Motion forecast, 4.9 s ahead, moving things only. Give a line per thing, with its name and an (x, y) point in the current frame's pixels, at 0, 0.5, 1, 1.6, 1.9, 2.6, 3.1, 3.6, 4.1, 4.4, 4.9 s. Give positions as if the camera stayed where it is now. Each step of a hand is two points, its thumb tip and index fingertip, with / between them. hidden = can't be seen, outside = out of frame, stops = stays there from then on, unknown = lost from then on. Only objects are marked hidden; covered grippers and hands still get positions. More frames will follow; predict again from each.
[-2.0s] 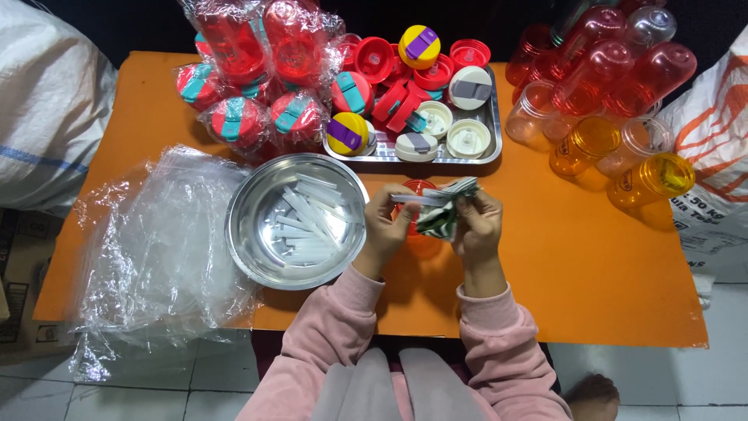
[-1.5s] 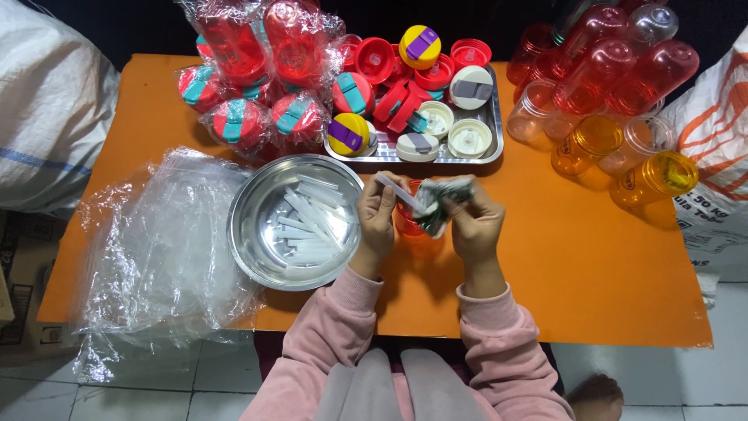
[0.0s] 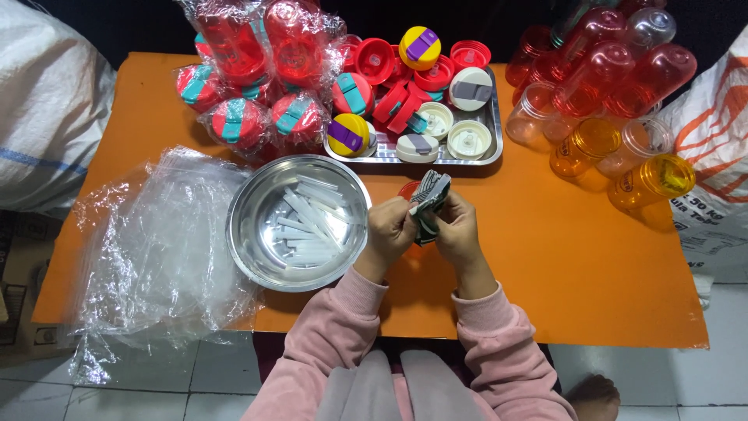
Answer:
translucent plastic straw: hidden (433, 212) (433, 205) (406, 195) (396, 188) (427, 204) (427, 193) (428, 181) (428, 176) (402, 166) (435, 184)
green and white patterned cloth: (429, 203) (454, 197) (453, 193) (431, 207) (419, 213) (447, 199) (442, 192) (476, 186) (452, 178) (452, 174) (459, 190)
red transparent bottle: (411, 193) (411, 193) (411, 193) (411, 193) (411, 193) (411, 193) (411, 193) (411, 193) (429, 205) (419, 185) (415, 179)
left hand: (415, 205)/(411, 225) (426, 207)/(417, 233) (422, 199)/(417, 222) (386, 184)/(385, 171) (398, 190)/(383, 167) (429, 215)/(419, 175) (427, 202)/(429, 200) (409, 196)/(411, 192) (412, 188)/(416, 192) (396, 172)/(397, 172) (427, 200)/(421, 195)
right hand: (416, 208)/(423, 200) (453, 189)/(452, 185) (452, 183)/(453, 182) (427, 205)/(430, 197) (411, 210)/(414, 203) (437, 196)/(441, 192) (430, 196)/(441, 192) (483, 175)/(481, 179) (448, 178)/(445, 183) (449, 171)/(447, 170) (460, 195)/(474, 177)

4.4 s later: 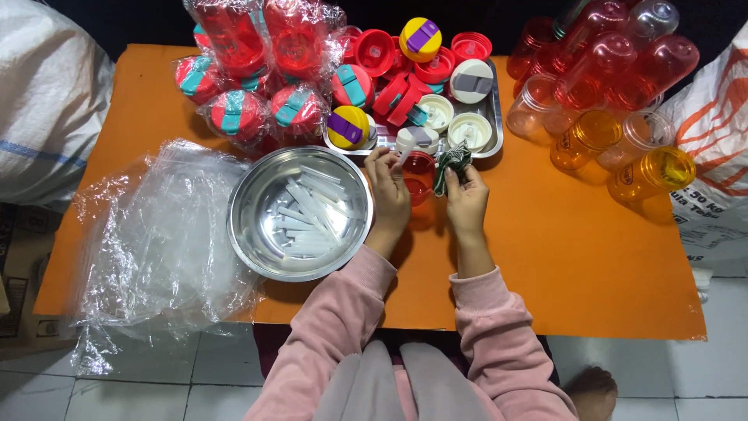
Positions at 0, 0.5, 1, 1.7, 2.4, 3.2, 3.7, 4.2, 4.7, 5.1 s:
translucent plastic straw: (402, 159) (436, 178) (440, 214) (443, 216) (437, 219) stops
green and white patterned cloth: (452, 167) (460, 183) (464, 208) (466, 212) (460, 199) stops
red lid with teal flip cap: (407, 102) (407, 102) (407, 102) (407, 102) (407, 102) (411, 95) (418, 92) (456, 109) (421, 164) (422, 174)
left hand: (396, 165)/(397, 165) (427, 193)/(421, 188) (430, 226)/(424, 222) (436, 228)/(424, 225) (430, 168)/(419, 176) (406, 114)/(395, 103) (414, 109)/(402, 103) (455, 146)/(437, 138) (393, 153)/(421, 122) (390, 167)/(418, 133)
right hand: (449, 165)/(447, 163) (460, 188)/(475, 170) (466, 210)/(477, 197) (469, 184)/(476, 178) (462, 171)/(465, 169) (420, 119)/(426, 109) (429, 114)/(434, 104) (481, 134)/(482, 122) (471, 162)/(475, 149) (464, 197)/(470, 177)

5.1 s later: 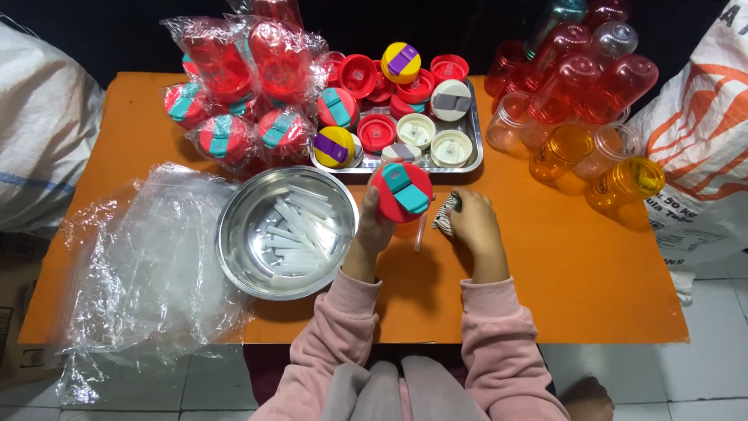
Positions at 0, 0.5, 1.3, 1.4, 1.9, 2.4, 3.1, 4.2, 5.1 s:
green and white patterned cloth: (448, 214) (477, 201) (452, 213) (452, 213) (447, 211) (432, 206) (416, 208) (413, 208) (444, 211)
red lid with teal flip cap: (401, 192) (421, 210) (416, 199) (417, 203) (407, 201) (399, 197) (387, 197) (386, 197) (410, 206)
left hand: (371, 186)/(397, 153) (401, 205)/(425, 174) (415, 199)/(414, 168) (425, 211)/(418, 172) (403, 198)/(400, 170) (403, 204)/(387, 174) (370, 201)/(372, 175) (362, 188)/(373, 176) (419, 216)/(403, 180)
right hand: (448, 211)/(453, 192) (486, 205)/(501, 197) (440, 213)/(450, 200) (443, 215)/(446, 198) (438, 218)/(444, 210) (422, 212)/(418, 212) (416, 218)/(408, 212) (427, 216)/(410, 218) (435, 206)/(436, 197)

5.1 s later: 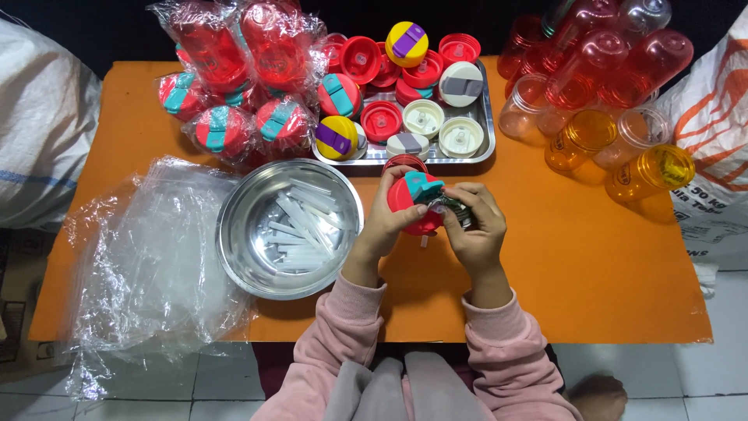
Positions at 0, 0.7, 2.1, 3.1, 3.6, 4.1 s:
green and white patterned cloth: (453, 210) (459, 214) (450, 212) (452, 201) (430, 196) hidden
red lid with teal flip cap: (416, 202) (422, 208) (409, 199) (402, 193) stops
left hand: (427, 212)/(409, 172) (428, 206)/(418, 178) (386, 186)/(399, 172) (366, 173)/(394, 165) (373, 175)/(401, 160) (366, 172)/(410, 172)
right hand: (444, 202)/(445, 192) (441, 203)/(452, 202) (439, 209)/(447, 205) (460, 209)/(456, 204) (438, 205)/(428, 204) (437, 208)/(426, 213)

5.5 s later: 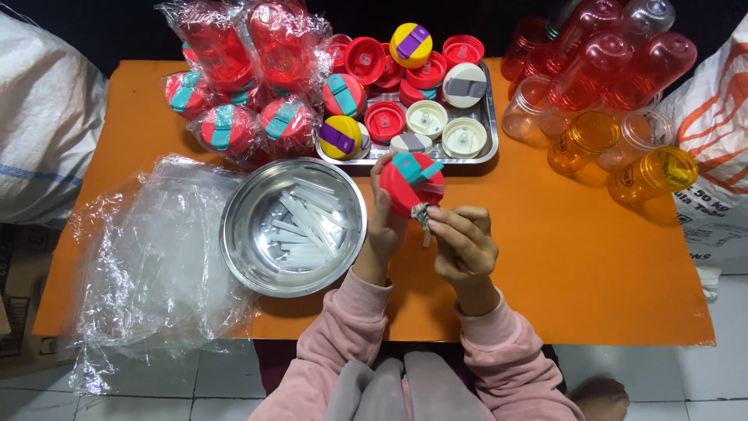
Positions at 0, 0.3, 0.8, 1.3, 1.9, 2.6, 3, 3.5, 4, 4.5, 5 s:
green and white patterned cloth: (423, 215) (423, 202) (421, 204) (422, 204) (433, 203) (455, 203) (471, 206) (447, 205) (463, 213) (461, 221) (459, 223)
red lid with teal flip cap: (411, 184) (421, 191) (404, 179) (407, 177) (399, 181) (421, 209) (426, 199) (410, 188) (425, 212) (417, 197) (410, 187)
left hand: (377, 192)/(390, 155) (410, 209)/(410, 163) (392, 206)/(373, 166) (378, 189)/(385, 156) (359, 180)/(380, 143) (393, 188)/(429, 162) (382, 193)/(425, 169) (375, 184)/(410, 158) (406, 200)/(434, 177) (388, 183)/(417, 164) (409, 192)/(406, 153)
right hand: (435, 222)/(425, 226) (433, 213)/(418, 209) (432, 216)/(418, 215) (429, 215)/(418, 214) (435, 208)/(431, 205) (462, 203)/(455, 198) (464, 201)/(461, 188) (450, 212)/(446, 203) (452, 225)/(452, 183) (432, 216)/(433, 205) (433, 215)/(446, 201)

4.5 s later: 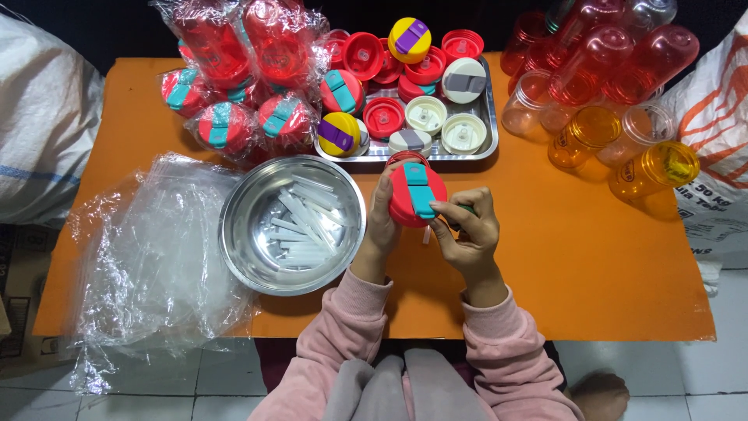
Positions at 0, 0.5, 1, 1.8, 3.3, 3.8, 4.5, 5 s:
green and white patterned cloth: (460, 218) (459, 220) (431, 226) (457, 223) (457, 233) (456, 231) (454, 216) (436, 216)
red lid with teal flip cap: (416, 194) (409, 183) (404, 180) (431, 188) (423, 208) (417, 175) (418, 186) (413, 183)
left hand: (387, 180)/(416, 161) (408, 188)/(405, 150) (414, 199)/(381, 148) (427, 208)/(402, 163) (439, 228)/(425, 190) (405, 191)/(396, 156) (390, 174)/(398, 157) (401, 189)/(393, 151)
right hand: (431, 213)/(433, 202) (432, 212)/(445, 197) (426, 210)/(417, 211) (437, 211)/(451, 199) (443, 220)/(448, 202) (451, 222)/(459, 188) (449, 217)/(461, 208) (421, 220)/(418, 215)

